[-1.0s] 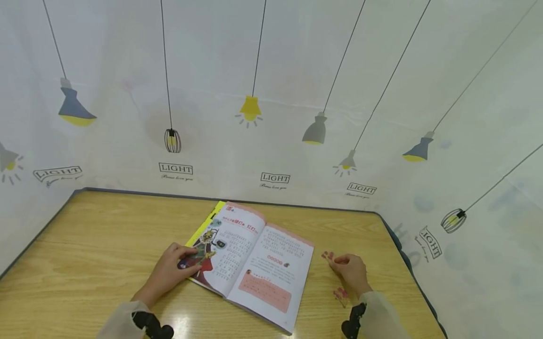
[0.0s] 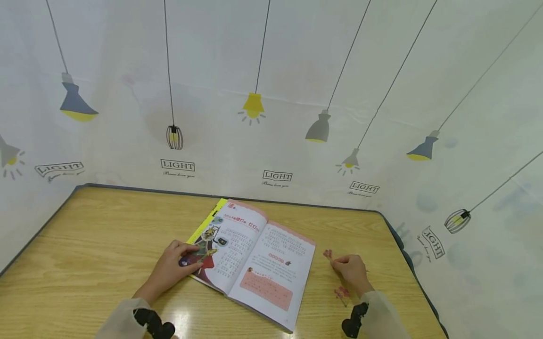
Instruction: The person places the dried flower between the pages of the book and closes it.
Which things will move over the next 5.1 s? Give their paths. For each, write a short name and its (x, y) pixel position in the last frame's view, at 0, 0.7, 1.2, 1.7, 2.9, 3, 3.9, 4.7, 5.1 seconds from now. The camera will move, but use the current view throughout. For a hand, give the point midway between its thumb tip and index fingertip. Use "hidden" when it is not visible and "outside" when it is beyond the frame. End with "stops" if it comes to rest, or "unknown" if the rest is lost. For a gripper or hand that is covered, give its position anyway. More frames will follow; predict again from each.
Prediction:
pink dried flower sprig: (328, 254) (326, 249) (317, 249) (308, 252) (289, 242) (286, 243) (286, 247) (284, 251) (285, 252)
right hand: (331, 259) (331, 254) (323, 254) (314, 257) (290, 249) (287, 249) (285, 252) stops

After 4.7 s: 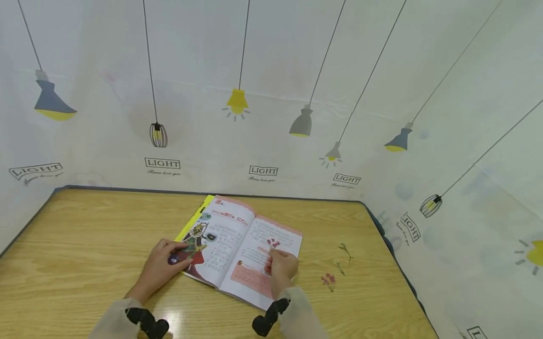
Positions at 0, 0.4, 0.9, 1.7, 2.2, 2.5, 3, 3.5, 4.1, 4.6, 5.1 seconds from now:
right hand: (273, 247) (276, 246) (282, 247) (299, 246) (297, 246) (297, 243) (297, 245) (296, 245) (296, 242) (297, 239) (295, 244)

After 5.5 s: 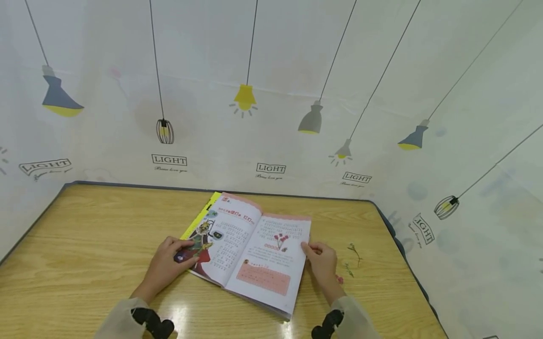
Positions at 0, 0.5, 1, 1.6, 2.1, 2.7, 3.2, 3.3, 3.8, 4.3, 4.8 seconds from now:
left hand: (201, 246) (201, 246) (201, 246) (202, 246) (201, 246) (201, 246) (201, 247) (201, 246) (201, 246) (200, 244) (196, 226)
right hand: (303, 241) (305, 239) (303, 231) (299, 224) (296, 220) (288, 214) (279, 208) (277, 206) (267, 202) (255, 198) (244, 196)

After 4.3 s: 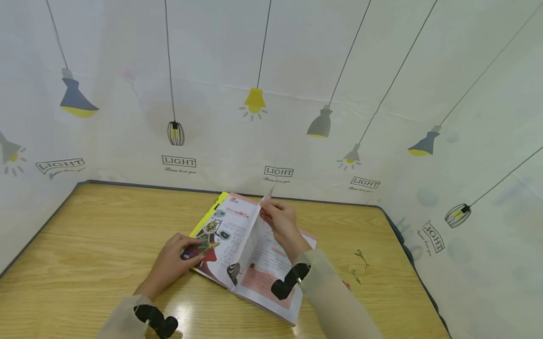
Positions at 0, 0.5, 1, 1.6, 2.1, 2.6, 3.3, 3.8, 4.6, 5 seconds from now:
left hand: (208, 245) (204, 227) (228, 229) (213, 231) (203, 235) (202, 239) stops
right hand: (263, 201) (251, 198) (241, 198) (236, 200) (264, 209) (300, 223) (341, 252) (346, 275) (344, 282) (343, 282)

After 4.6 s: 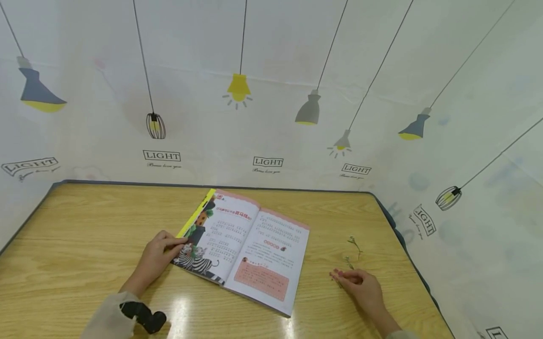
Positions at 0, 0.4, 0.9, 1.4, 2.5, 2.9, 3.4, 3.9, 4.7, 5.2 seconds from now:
pink dried flower sprig: (336, 275) (335, 275) (335, 275) (335, 275) (335, 273) (337, 272) (338, 269) (336, 261) (313, 248) (300, 240)
right hand: (337, 271) (337, 271) (336, 272) (336, 271) (338, 265) (338, 263) (338, 259) (335, 253) (315, 241) (301, 233)

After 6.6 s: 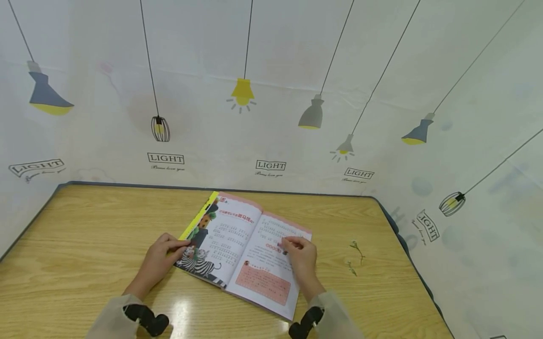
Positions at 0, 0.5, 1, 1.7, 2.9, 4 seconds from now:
right hand: (284, 236) (284, 241) (285, 245) (289, 249) (304, 248) (305, 248)

